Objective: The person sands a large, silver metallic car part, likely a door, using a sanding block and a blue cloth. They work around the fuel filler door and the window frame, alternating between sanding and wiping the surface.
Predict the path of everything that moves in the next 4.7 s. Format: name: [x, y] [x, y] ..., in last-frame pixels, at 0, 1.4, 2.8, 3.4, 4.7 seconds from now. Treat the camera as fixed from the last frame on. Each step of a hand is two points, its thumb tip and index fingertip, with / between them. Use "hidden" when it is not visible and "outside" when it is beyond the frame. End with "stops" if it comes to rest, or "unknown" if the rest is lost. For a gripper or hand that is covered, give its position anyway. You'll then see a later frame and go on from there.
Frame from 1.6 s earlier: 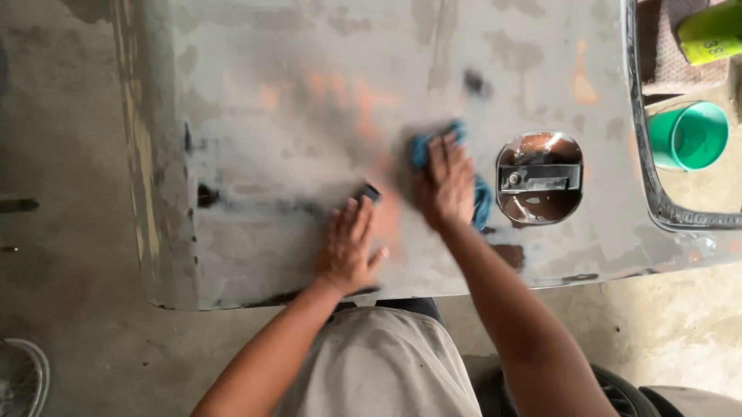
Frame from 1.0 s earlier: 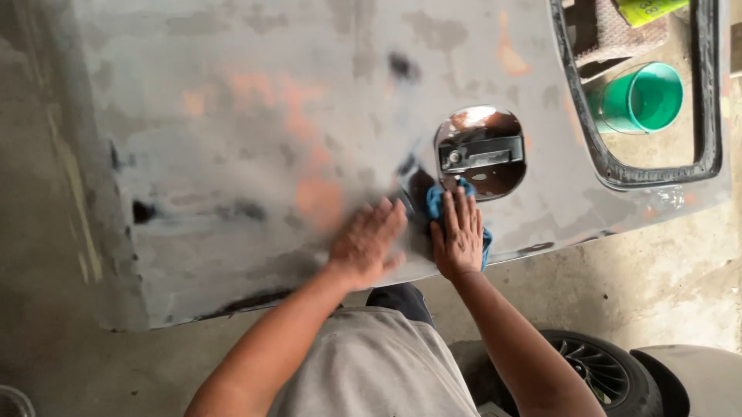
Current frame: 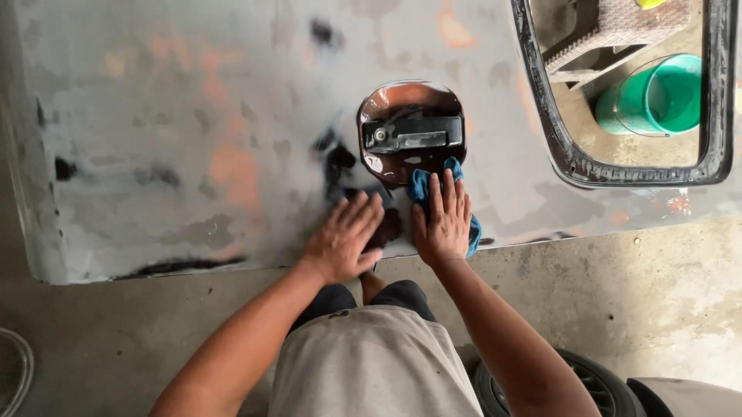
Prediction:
blue cloth: [444, 199] [450, 203] [395, 212] [252, 243] [195, 226]
black sanding block: hidden [311, 127] [112, 260] [149, 243] [374, 237]
left hand: [381, 254]/[380, 207] [354, 164]/[316, 127] [167, 262]/[123, 254] [200, 267]/[162, 241] [201, 242]/[180, 220]
right hand: [416, 207]/[436, 174] [425, 207]/[443, 175] [366, 211]/[387, 175] [230, 281]/[208, 251] [345, 242]/[362, 227]

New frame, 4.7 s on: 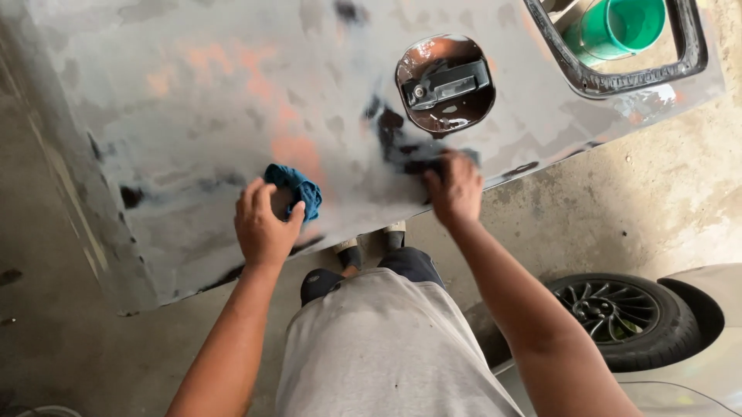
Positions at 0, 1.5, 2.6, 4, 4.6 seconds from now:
blue cloth: [294, 191] [273, 165] [248, 105] [251, 165] [324, 156]
black sanding block: [454, 161] [336, 164] [323, 129] [354, 175] [514, 114]
left hand: [305, 204]/[279, 189] [302, 161]/[271, 135] [275, 100]/[240, 75] [282, 169]/[258, 139] [354, 157]/[344, 130]
right hand: [429, 174]/[440, 157] [362, 169]/[337, 166] [359, 140]/[331, 133] [384, 200]/[356, 178] [515, 139]/[513, 117]

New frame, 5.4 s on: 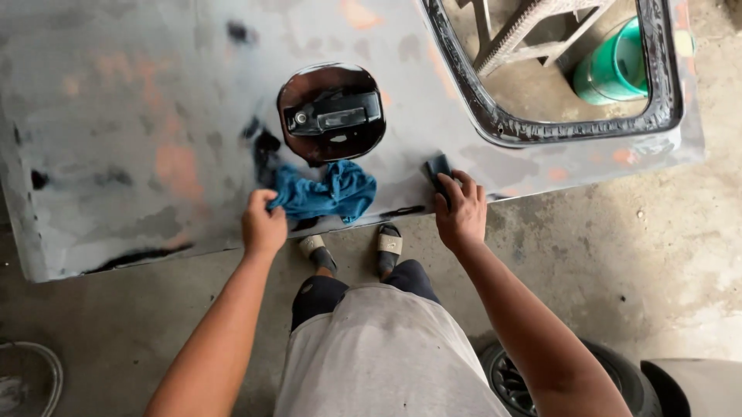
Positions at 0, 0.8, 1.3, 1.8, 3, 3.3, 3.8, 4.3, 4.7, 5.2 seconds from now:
blue cloth: [325, 192] [333, 180] [241, 180] [194, 180] [108, 201] [114, 196] [111, 196] [167, 150] [168, 146] [166, 143]
black sanding block: [439, 173] [416, 170] [358, 166] [235, 205] [243, 187] [212, 181] [206, 178] [237, 160] [249, 104] [297, 41]
left hand: [279, 207]/[272, 195] [340, 189]/[342, 177] [226, 185]/[209, 171] [223, 216]/[218, 188] [161, 222]/[131, 192] [156, 221]/[137, 191] [148, 218]/[137, 194] [203, 163]/[185, 141] [203, 160]/[188, 138] [202, 158]/[186, 135]
right hand: [439, 199]/[440, 175] [423, 199]/[418, 173] [371, 190]/[363, 166] [260, 232]/[239, 211] [256, 214]/[250, 194] [234, 206]/[214, 184] [233, 195]/[202, 181] [261, 171]/[236, 162] [276, 126]/[252, 108] [296, 69]/[299, 38]

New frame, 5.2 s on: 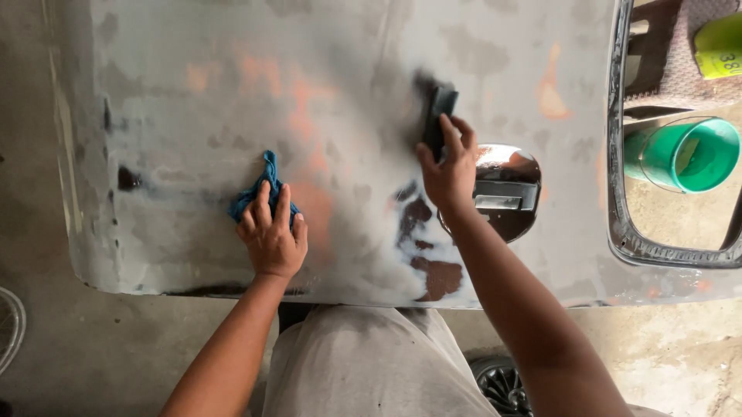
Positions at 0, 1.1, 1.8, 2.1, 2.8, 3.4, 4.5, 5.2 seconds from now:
blue cloth: [263, 195] [266, 204] [264, 222] [264, 222] [264, 222] [272, 219] [272, 195] [281, 195]
black sanding block: [441, 116] [410, 167] [347, 271] [336, 281] [329, 282] [379, 235] [403, 159] [417, 121]
left hand: [299, 216]/[285, 187] [305, 220]/[286, 193] [331, 256]/[327, 231] [321, 270]/[320, 248] [317, 264]/[318, 249] [292, 247]/[269, 212] [310, 221]/[284, 188] [314, 221]/[287, 189]
right hand: [430, 145]/[445, 114] [407, 178]/[418, 163] [342, 271]/[343, 258] [333, 276]/[333, 262] [327, 276]/[326, 265] [384, 244]/[383, 234] [414, 174]/[415, 164] [435, 148]/[433, 128]

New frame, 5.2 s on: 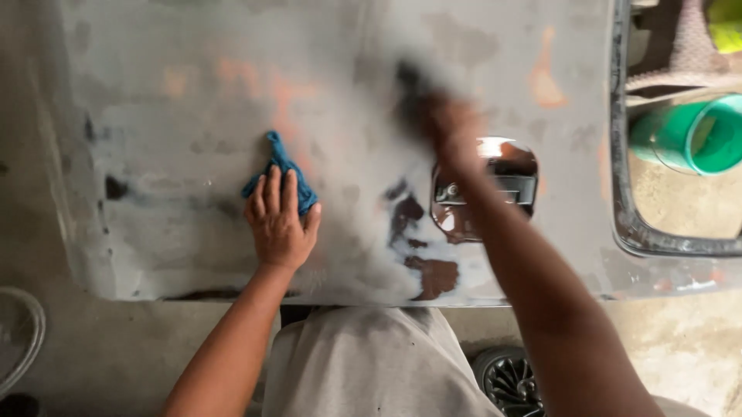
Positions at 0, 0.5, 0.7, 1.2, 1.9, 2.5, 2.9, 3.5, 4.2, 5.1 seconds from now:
blue cloth: [281, 177] [237, 223] [212, 227] [216, 225] [214, 232] [213, 232] [239, 245] [393, 279] [549, 270] [528, 272]
black sanding block: [417, 98] [331, 189] [443, 105] [396, 210] [331, 246] [370, 246] [303, 288] [479, 274] [671, 263] [623, 255]
left hand: [315, 203]/[286, 171] [265, 249]/[244, 218] [243, 250]/[218, 223] [240, 254]/[219, 224] [237, 261]/[218, 229] [237, 261]/[216, 229] [257, 272]/[239, 241] [395, 308]/[396, 273] [543, 294]/[556, 262] [522, 300]/[531, 268]
right hand: [436, 126]/[435, 106] [350, 201]/[313, 191] [444, 138]/[435, 110] [399, 225]/[405, 206] [338, 266]/[338, 246] [377, 260]/[376, 249] [314, 305]/[305, 288] [473, 292]/[481, 276] [655, 273]/[675, 262] [611, 269]/[637, 252]

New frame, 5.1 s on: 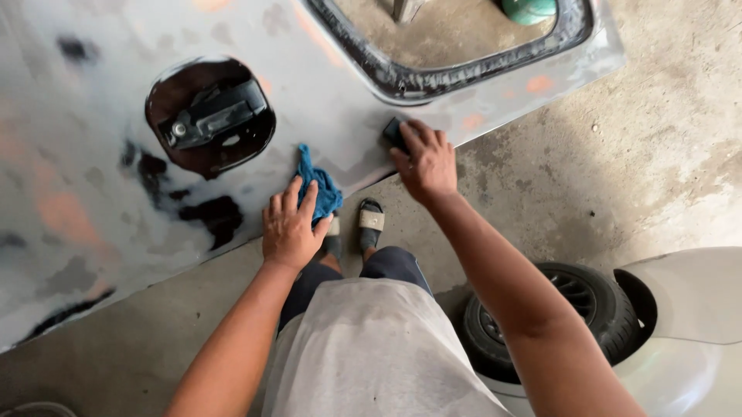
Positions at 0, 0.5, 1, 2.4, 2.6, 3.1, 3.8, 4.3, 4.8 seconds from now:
blue cloth: [317, 189] [302, 187] [262, 183] [150, 237] [134, 247] [122, 231] [129, 227] [212, 174] [215, 169]
black sanding block: [397, 133] [321, 181] [319, 183] [478, 99] [417, 117] [230, 197] [299, 184] [280, 167] [290, 146]
left hand: [327, 219]/[312, 184] [311, 219]/[298, 184] [289, 203]/[268, 166] [181, 235]/[138, 229] [165, 249]/[126, 233] [158, 243]/[120, 220] [168, 235]/[129, 214] [243, 191]/[212, 162] [247, 182]/[212, 156]
right hand: [397, 152]/[406, 123] [331, 198]/[327, 179] [347, 192]/[339, 163] [459, 119]/[481, 90] [399, 140]/[419, 107] [236, 242]/[238, 197] [298, 224]/[302, 184] [294, 204]/[283, 164] [316, 179]/[284, 164]

